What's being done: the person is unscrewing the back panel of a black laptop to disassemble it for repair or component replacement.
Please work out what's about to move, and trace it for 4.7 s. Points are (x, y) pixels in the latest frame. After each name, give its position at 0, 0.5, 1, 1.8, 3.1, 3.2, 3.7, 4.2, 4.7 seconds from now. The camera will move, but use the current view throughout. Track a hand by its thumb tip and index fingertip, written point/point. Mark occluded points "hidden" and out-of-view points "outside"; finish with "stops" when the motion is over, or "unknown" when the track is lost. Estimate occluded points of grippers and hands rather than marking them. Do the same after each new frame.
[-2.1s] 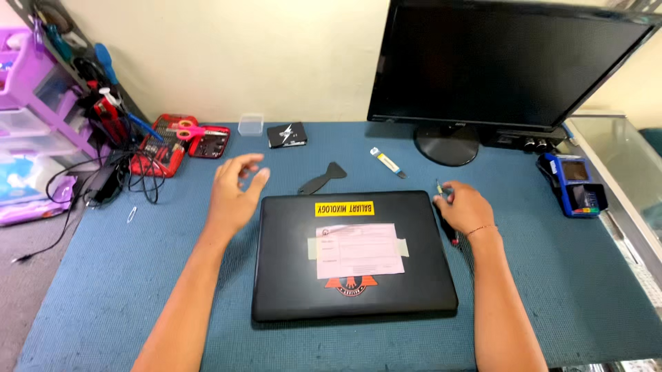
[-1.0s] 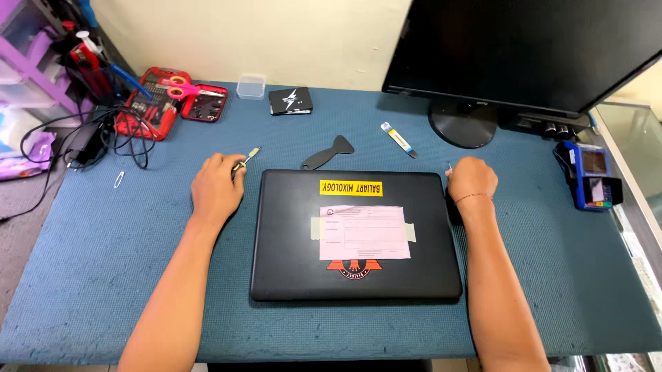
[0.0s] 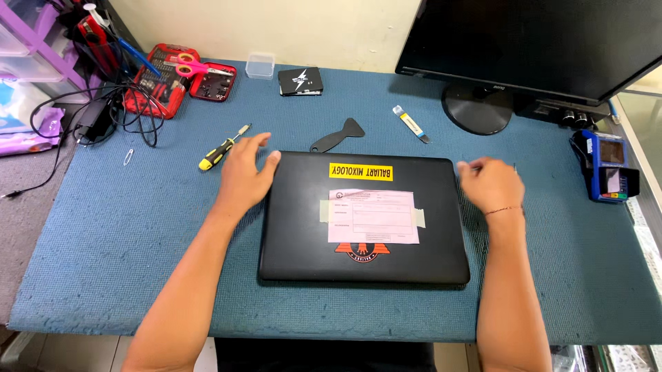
black laptop: (364, 217) (364, 217) (364, 217) (365, 211) (340, 200) (336, 199) (333, 203) (417, 164) (365, 194)
black plastic scraper: (339, 135) (347, 133) (281, 112) (240, 135) stops
left hand: (276, 154)/(270, 140) (341, 144)/(335, 127) (278, 129)/(274, 120) (281, 167)/(264, 141) (254, 152)/(241, 135) (251, 149)/(237, 135) (227, 137)/(219, 132) (303, 118)/(276, 67) (319, 138)/(301, 164)
right hand: (466, 167)/(481, 169) (446, 160)/(454, 175) (448, 164)/(454, 174) (437, 164)/(443, 160) (413, 164)/(428, 150) (390, 194)/(405, 161) (326, 249)/(299, 234) (448, 214)/(464, 206) (460, 250)/(446, 235)

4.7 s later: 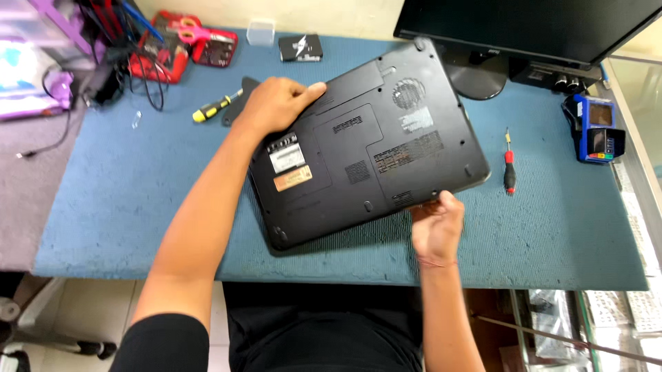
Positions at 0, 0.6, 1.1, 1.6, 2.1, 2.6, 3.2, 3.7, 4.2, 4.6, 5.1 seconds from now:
black laptop: (364, 148) (357, 166) (355, 165) (352, 160) stops
red and black screwdriver: (509, 161) (509, 161) (509, 161) (516, 166) (523, 164) (425, 122) (362, 138) (352, 137) (350, 139) (343, 133) (331, 134)
left hand: (321, 87)/(303, 116) (342, 105)/(323, 119) (323, 113)/(333, 93) (262, 130)/(262, 115) (226, 115)/(227, 113) (305, 106)/(308, 101) (322, 127)/(325, 131) (319, 118)/(321, 113) (317, 122)/(319, 126) (307, 109)/(308, 110) (303, 107)/(302, 113)
right hand: (451, 193)/(439, 180) (434, 220)/(417, 232) (457, 198)/(462, 220) (529, 125)/(523, 145) (517, 149)/(519, 140) (407, 114)/(414, 112) (343, 136)/(343, 127) (350, 133)/(346, 127) (346, 138)/(344, 124) (347, 133)/(348, 125) (336, 141)/(339, 127)

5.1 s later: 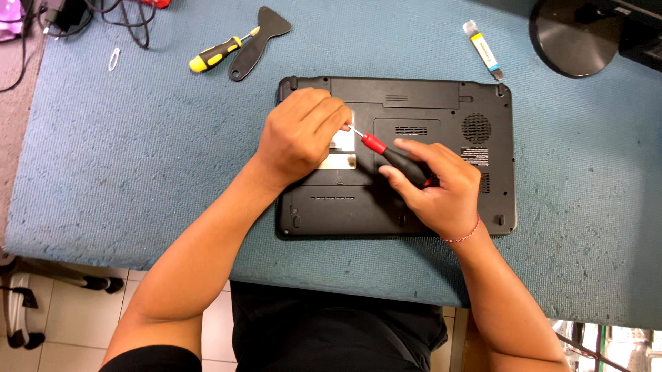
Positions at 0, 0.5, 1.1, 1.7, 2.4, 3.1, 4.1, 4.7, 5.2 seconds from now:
black laptop: (395, 155) (395, 155) (398, 151) (401, 127) (386, 138) (409, 139) (381, 134) (384, 135) (394, 144)
red and black screwdriver: (381, 148) (424, 114) (558, 100) (609, 115) (601, 145) (614, 149) (613, 142) (551, 120) (636, 105)
left hand: (351, 113)/(346, 115) (360, 150)/(355, 78) (284, 56)/(275, 77) (201, 7)/outside (155, 39)/(176, 0) (173, 47)/(189, 42) (160, 82)/(182, 21) (287, 64)/(278, 29) (295, 78)/(286, 63)
right hand: (388, 164)/(396, 145) (442, 130)/(446, 112) (582, 87)/(561, 82) (647, 107)/(626, 81) (641, 128)/(618, 101) (626, 143)/(627, 109) (644, 125)/(630, 100) (579, 103)/(559, 87) outside

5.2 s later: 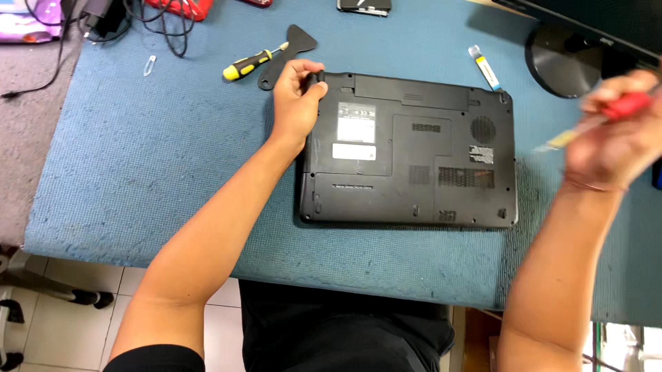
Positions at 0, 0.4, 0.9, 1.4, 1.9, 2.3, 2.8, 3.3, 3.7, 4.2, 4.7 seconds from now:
red and black screwdriver: (626, 106) (447, 102) (443, 111) (429, 113) (450, 114) (431, 121) (438, 116) (428, 117) (432, 104) (422, 119) (435, 105)
left hand: (323, 87)/(317, 73) (321, 86)/(323, 69) (324, 94)/(325, 66) (329, 98)/(328, 64) (457, 128)/(492, 114) (435, 113)/(451, 112) (468, 116)/(435, 106) (443, 114)/(457, 114) (462, 115)/(431, 97) (441, 126)/(469, 106) (477, 107)/(434, 86)
right hand: outside/(644, 84) (466, 82)/(471, 79) (454, 101)/(471, 93) (410, 117)/(453, 99) (418, 121)/(439, 117) (408, 130)/(441, 132) (410, 144)/(426, 137) (412, 123)/(426, 112) (400, 136)/(420, 108) (419, 116)/(421, 114) (416, 124)/(434, 91)

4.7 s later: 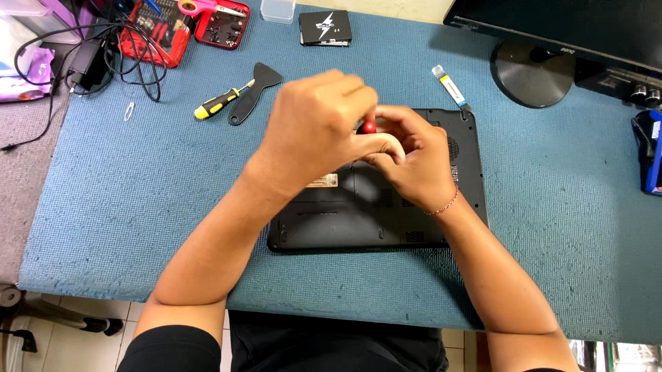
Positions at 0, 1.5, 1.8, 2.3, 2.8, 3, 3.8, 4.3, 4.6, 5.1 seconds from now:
red and black screwdriver: (365, 134) (368, 144) (358, 146) (360, 149) (358, 147) (369, 135) (378, 121) (477, 84) (472, 98) (447, 103)
left hand: (402, 135)/(354, 119) (374, 143)/(408, 115) (355, 127)/(380, 128) (359, 145)/(395, 136) (356, 139)/(385, 131) (380, 118)/(374, 123) (407, 126)/(380, 93) (376, 117)/(375, 113) (384, 104)/(380, 103) (347, 118)/(347, 64)
right hand: (354, 152)/(369, 120) (370, 144)/(371, 119) (357, 155)/(352, 126) (366, 152)/(361, 144) (367, 147)/(364, 131) (347, 158)/(358, 155) (372, 147)/(373, 129) (483, 79)/(505, 60) (488, 80)/(502, 90) (449, 94)/(475, 96)

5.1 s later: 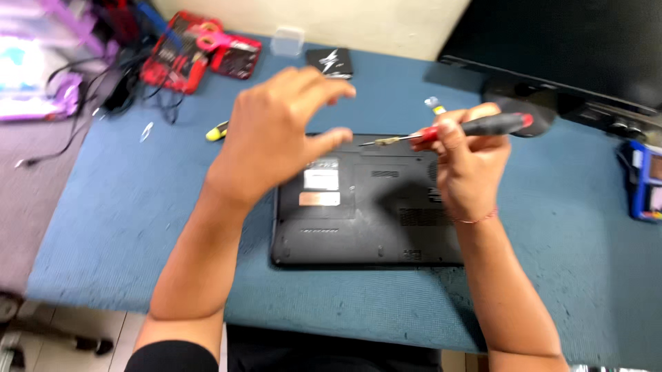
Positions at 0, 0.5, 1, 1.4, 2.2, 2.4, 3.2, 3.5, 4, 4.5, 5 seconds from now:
black laptop: (376, 199) (374, 203) (388, 211) (379, 207) stops
red and black screwdriver: (441, 132) (413, 124) (322, 121) (312, 114) (308, 134) (296, 141) (315, 126) (341, 115) (304, 121) stops
left hand: (351, 143)/(352, 98) (278, 163)/(281, 123) (300, 188)/(299, 131) (293, 179)/(301, 135) (297, 180)/(302, 141) (297, 179)/(303, 141) (297, 167)/(304, 151) (297, 168)/(303, 149) (282, 154)/(298, 138) (285, 153)/(298, 139) (266, 108)/(273, 85)
right hand: (442, 124)/(465, 127) (425, 111)/(417, 123) (318, 118)/(326, 92) (310, 111)/(320, 89) (298, 141)/(310, 115) (284, 146)/(299, 131) (298, 136)/(298, 122) (341, 104)/(343, 100) (298, 120)/(301, 105) (295, 124)/(300, 111) (282, 131)/(313, 123)

